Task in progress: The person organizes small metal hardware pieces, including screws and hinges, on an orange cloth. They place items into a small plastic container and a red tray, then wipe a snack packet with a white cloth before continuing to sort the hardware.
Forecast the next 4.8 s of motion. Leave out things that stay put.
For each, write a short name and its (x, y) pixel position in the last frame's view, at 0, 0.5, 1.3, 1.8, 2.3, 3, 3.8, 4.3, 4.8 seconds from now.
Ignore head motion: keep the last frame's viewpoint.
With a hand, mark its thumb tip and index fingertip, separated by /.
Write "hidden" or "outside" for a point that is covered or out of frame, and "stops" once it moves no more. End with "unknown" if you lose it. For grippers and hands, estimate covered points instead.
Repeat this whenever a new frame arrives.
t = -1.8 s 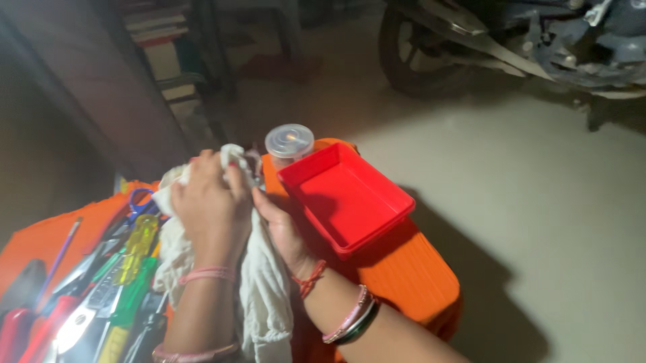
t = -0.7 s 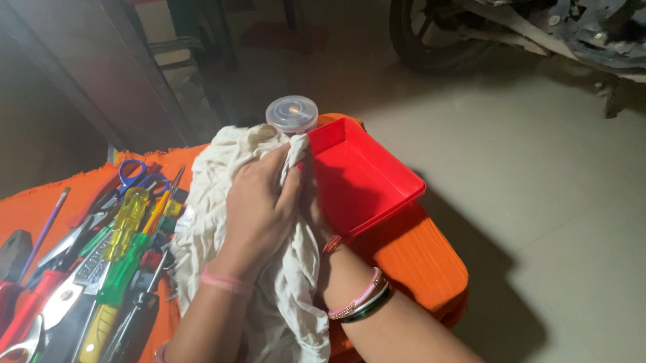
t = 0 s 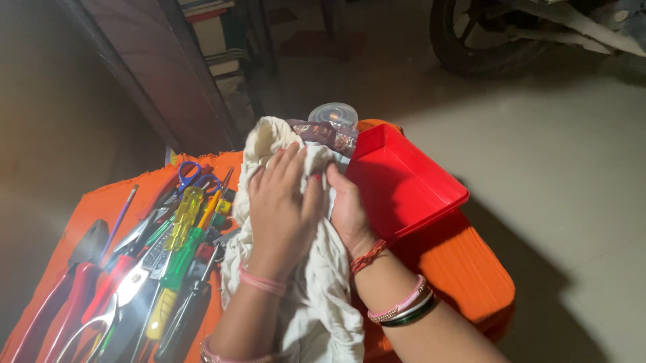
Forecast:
white cloth: (298, 242) (244, 269) (264, 259) (255, 268) (273, 223) (279, 246) (305, 238) (282, 244) (294, 232)
white and brown snack packet: (325, 143) (282, 173) (287, 165) (300, 167) (320, 159) (304, 165) (327, 196) (308, 177) (324, 149)
left hand: (315, 180)/(302, 150) (199, 191)/(177, 186) (285, 216)/(293, 196) (219, 214)/(199, 184) (286, 150)/(262, 111) (273, 133)/(266, 132) (301, 148)/(288, 133) (253, 158)/(246, 154) (273, 167)/(250, 142)
right hand: (329, 159)/(295, 153) (323, 158)/(294, 156) (324, 146)/(285, 143) (332, 150)/(305, 138) (321, 161)/(287, 154) (317, 156)/(279, 154) (338, 157)/(300, 150) (338, 154)/(294, 150) (323, 160)/(278, 160)

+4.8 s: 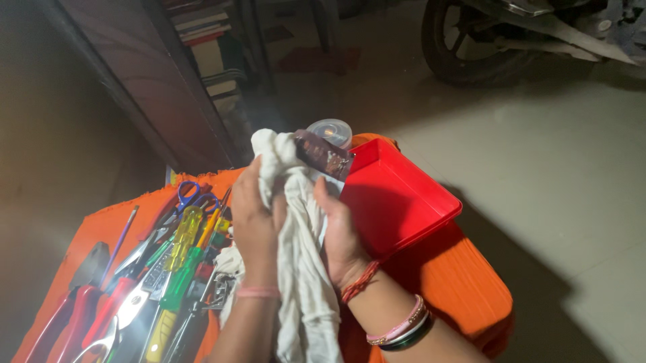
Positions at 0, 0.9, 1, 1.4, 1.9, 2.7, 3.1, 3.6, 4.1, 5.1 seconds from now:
white cloth: (295, 247) (90, 274) (127, 295) (76, 319) stops
white and brown snack packet: (323, 166) (277, 193) (279, 191) (301, 182) (362, 184) (345, 195) stops
dark metal hinge plate: hidden (238, 254) (238, 254) (238, 254) (238, 254) (238, 254) (224, 258) (255, 236) (254, 223) (264, 220)
left hand: (274, 184)/(252, 162) (20, 215)/(8, 209) (46, 218)/(21, 221) (258, 193)/(237, 189) (323, 169)/(317, 168) (180, 203)/(188, 199) (167, 197)/(176, 197) (169, 198)/(178, 198) (170, 196)/(183, 196) (160, 197)/(173, 197)
right hand: (322, 178)/(278, 178) (317, 175)/(285, 172) (317, 173)/(286, 172) (343, 171)/(312, 161) (296, 199)/(267, 185) (238, 262)/(227, 233) (225, 273)/(213, 240) (252, 208)/(242, 217) (258, 210)/(254, 203) (199, 312)/(204, 274)

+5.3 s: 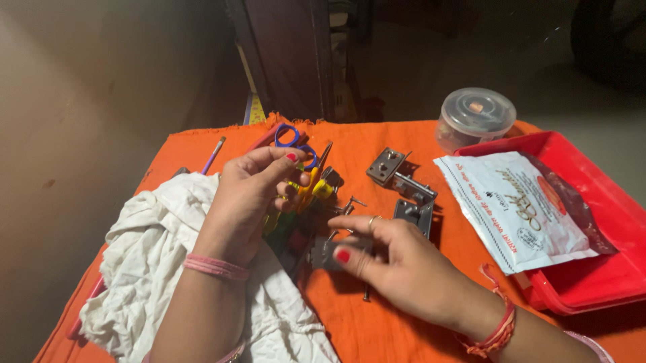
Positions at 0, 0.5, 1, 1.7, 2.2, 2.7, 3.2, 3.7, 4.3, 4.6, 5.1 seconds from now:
dark metal hinge plate: (338, 253) (364, 238) (335, 204) (378, 181) (373, 184) (370, 180) (376, 175) stops
left hand: (294, 155)/(305, 159) (345, 219)/(347, 198) (323, 206)/(328, 181) (321, 170)/(324, 169) (326, 211)/(317, 184) (286, 197)/(283, 183) (310, 213)/(310, 207) (310, 194)/(317, 181) (306, 195)/(311, 189) (305, 195)/(310, 186) (311, 194)/(309, 190)
right hand: (338, 254)/(328, 232) (377, 202)/(347, 218) (352, 218)/(354, 187) (383, 202)/(387, 159) (381, 201)/(374, 175) (370, 208)/(364, 195) (369, 211)/(363, 201) (359, 213)/(356, 197) (342, 236)/(341, 225) (324, 265)/(325, 252) (339, 218)/(336, 209)

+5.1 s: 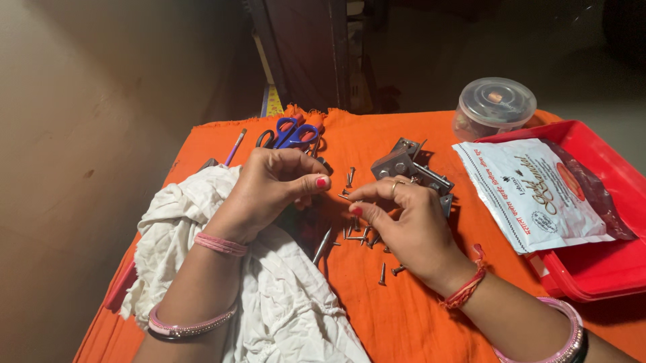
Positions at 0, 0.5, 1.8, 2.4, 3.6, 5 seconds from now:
handful of metal screws: (358, 235) (368, 204) (368, 211) (351, 233) (407, 201) (399, 225)
left hand: (326, 183)/(323, 179) (323, 180)/(331, 174) (342, 192)/(338, 186) (333, 175)/(331, 178) (362, 247)/(375, 231) (379, 201)/(368, 188)
right hand: (352, 207)/(349, 198) (367, 194)/(356, 193) (363, 199)/(352, 216) (340, 248)/(339, 243) (393, 165)/(392, 200) (382, 175)/(376, 204)

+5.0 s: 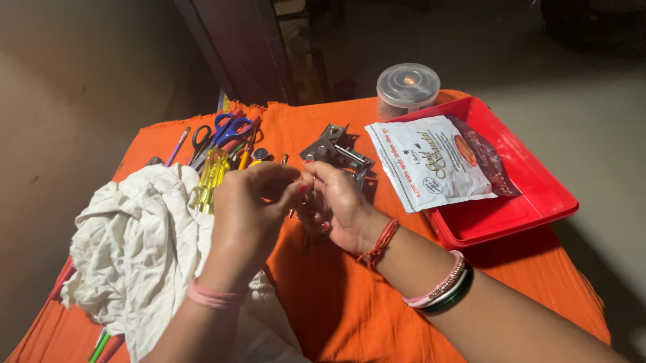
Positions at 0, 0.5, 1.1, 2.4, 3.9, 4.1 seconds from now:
white cloth: (156, 257) (156, 257) (142, 265) (129, 269) stops
handful of metal screws: (313, 199) (317, 194) (311, 188) (334, 170) (326, 177) (326, 178)
left hand: (302, 182)/(294, 172) (226, 248)/(221, 228) (200, 299)/(190, 234) (318, 248)/(313, 241) (300, 187)/(300, 179) (318, 188)/(324, 150)
right hand: (310, 161)/(304, 186) (302, 168)/(312, 194) (297, 167)/(306, 192) (330, 142)/(324, 168) (344, 135)/(298, 156) (332, 148)/(306, 160)

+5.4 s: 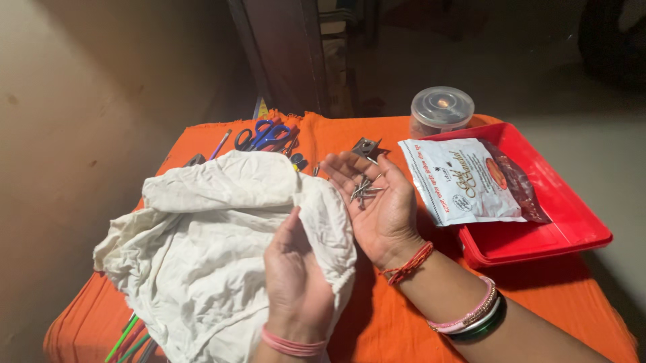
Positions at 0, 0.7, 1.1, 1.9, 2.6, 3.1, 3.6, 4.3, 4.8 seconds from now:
white cloth: (227, 247) (220, 248) (221, 250) (218, 249) (227, 247) (220, 247) (213, 255) (215, 253) (215, 259)
handful of metal screws: (363, 190) (329, 221) (332, 223) (334, 225) (335, 227) (326, 227) (297, 224) hidden hidden
left hand: (294, 209)/(318, 187) (298, 217)/(320, 193) (301, 219)/(321, 200) (341, 239)/(332, 210) (322, 226)/(327, 197) (295, 219)/(311, 202) (274, 225)/(280, 206) (310, 232)/(311, 220) (305, 223)/(307, 232)
right hand: (384, 152)/(345, 156) (373, 156)/(313, 160) (325, 174)/(302, 181) (295, 233)/(298, 216) (343, 188)/(344, 184) (345, 197)/(354, 213) (319, 243)/(317, 248) (321, 235)/(314, 239) (313, 236)/(306, 225)

